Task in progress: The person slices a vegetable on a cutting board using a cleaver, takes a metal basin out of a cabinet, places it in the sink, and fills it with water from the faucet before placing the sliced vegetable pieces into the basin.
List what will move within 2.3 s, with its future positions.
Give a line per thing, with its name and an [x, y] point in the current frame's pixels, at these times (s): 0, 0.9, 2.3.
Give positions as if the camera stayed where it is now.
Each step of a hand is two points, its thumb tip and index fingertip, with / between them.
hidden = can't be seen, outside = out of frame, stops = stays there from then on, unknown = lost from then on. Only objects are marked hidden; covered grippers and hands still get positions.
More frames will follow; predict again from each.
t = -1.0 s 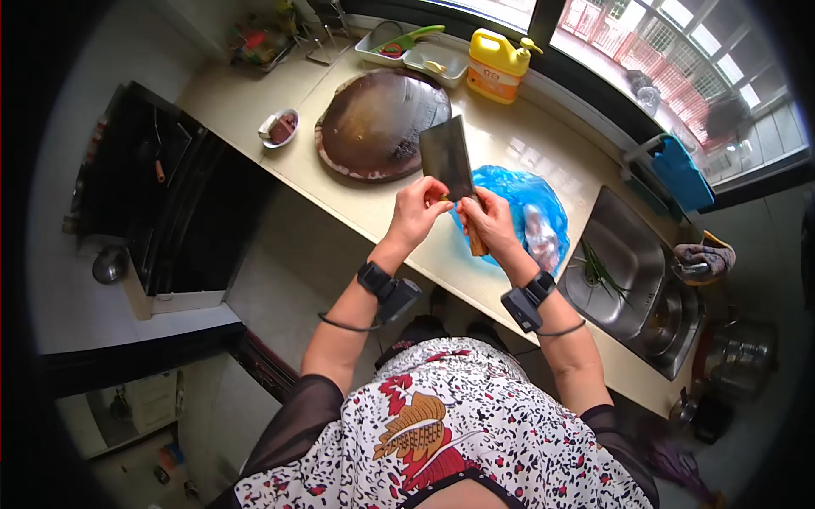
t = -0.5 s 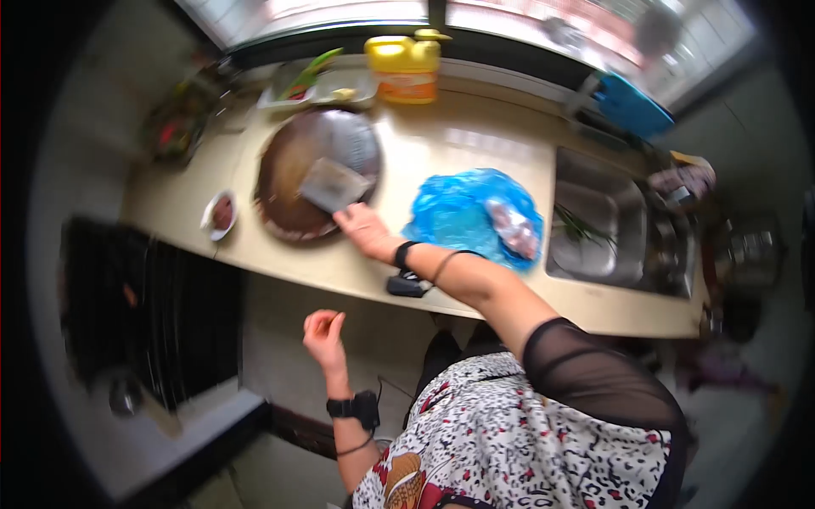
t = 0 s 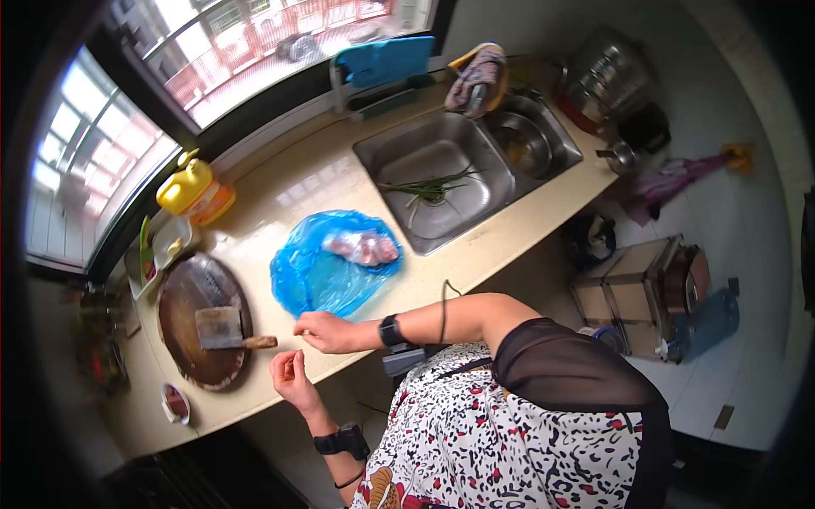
left hand: [299, 355]/[296, 354] [520, 192]/[509, 177] [505, 189]/[495, 184]
right hand: [306, 338]/[298, 333] [534, 163]/[534, 170] [542, 161]/[539, 163]

